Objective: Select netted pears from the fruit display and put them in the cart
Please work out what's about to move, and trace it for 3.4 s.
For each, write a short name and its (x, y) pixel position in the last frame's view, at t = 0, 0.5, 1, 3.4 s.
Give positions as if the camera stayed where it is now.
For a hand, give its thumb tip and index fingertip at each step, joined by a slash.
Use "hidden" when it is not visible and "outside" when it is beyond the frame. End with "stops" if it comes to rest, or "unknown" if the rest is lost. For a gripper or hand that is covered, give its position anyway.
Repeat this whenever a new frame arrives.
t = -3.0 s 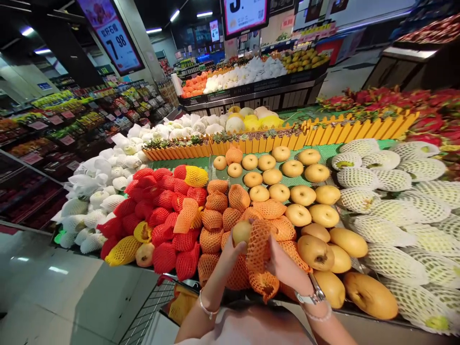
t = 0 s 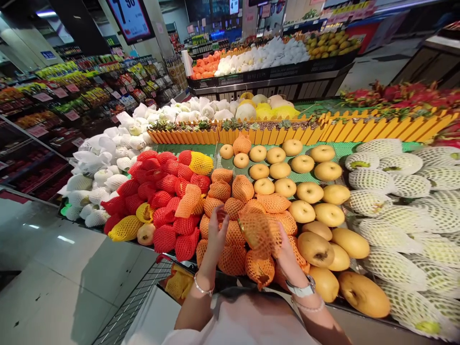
left hand: (229, 216)/(227, 210) (244, 229)/(239, 219) (231, 222)/(234, 212) (233, 220)/(249, 210)

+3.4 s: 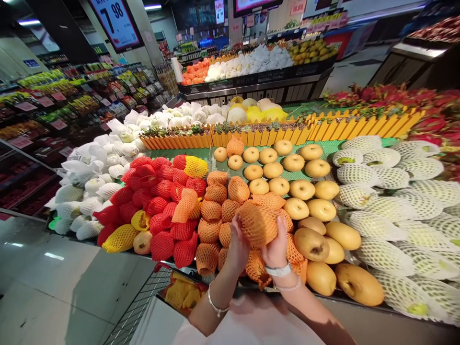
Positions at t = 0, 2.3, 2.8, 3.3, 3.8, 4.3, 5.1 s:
yellow-brown pear: (257, 224) (254, 243) (244, 235) (246, 231) (241, 219) (230, 215) (233, 170)
orange foam net sleeve: (257, 224) (254, 244) (244, 235) (246, 231) (241, 219) (230, 215) (233, 170)
left hand: (231, 221)/(246, 210) (234, 249)/(244, 223) (225, 230)/(227, 229) unknown
right hand: (277, 216)/(269, 209) (264, 226)/(253, 227) (261, 225)/(256, 224) (262, 222)/(257, 221) (255, 208)/(248, 204) (245, 213)/(245, 204) (224, 176)/(234, 158)

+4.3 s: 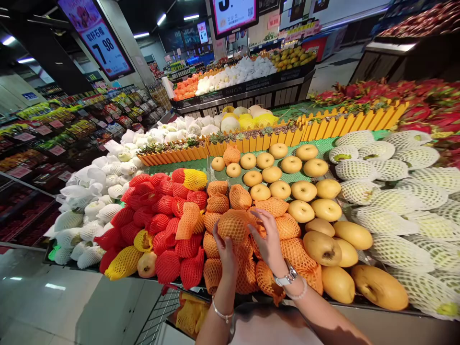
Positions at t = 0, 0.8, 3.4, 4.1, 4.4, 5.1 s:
yellow-brown pear: (235, 227) (232, 180) (235, 183) (235, 183) (236, 184) (232, 186)
orange foam net sleeve: (235, 227) (232, 180) (235, 183) (235, 183) (236, 184) (232, 186)
left hand: (224, 235)/(218, 225) (241, 189)/(227, 179) (234, 188)/(234, 177) (231, 189)/(232, 176) (232, 190)/(233, 176) (228, 180)/(232, 179)
right hand: (250, 224)/(249, 214) (225, 187)/(233, 168) (236, 190)/(237, 188) (236, 190)/(238, 190) (235, 196)/(237, 196) (233, 185)/(230, 180)

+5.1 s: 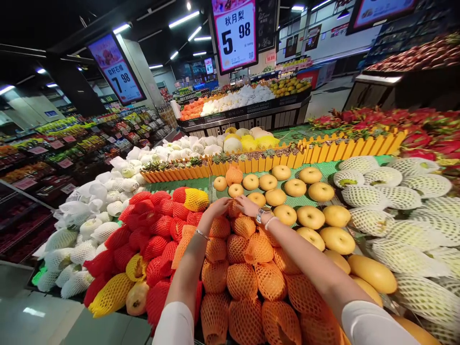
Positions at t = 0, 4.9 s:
yellow-brown pear: (234, 208) (243, 232)
orange foam net sleeve: (234, 208) (243, 232)
left hand: (231, 202)/(235, 200) (146, 244)/(145, 241)
right hand: (236, 207)/(233, 201) (329, 308)/(318, 298)

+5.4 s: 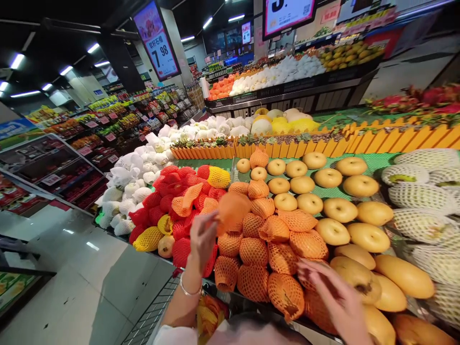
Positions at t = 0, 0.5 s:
orange foam net sleeve: (232, 211) (268, 230)
left hand: (215, 223)/(222, 220) (263, 262)/(277, 260)
right hand: (308, 274)/(299, 262) (283, 246)/(277, 231)

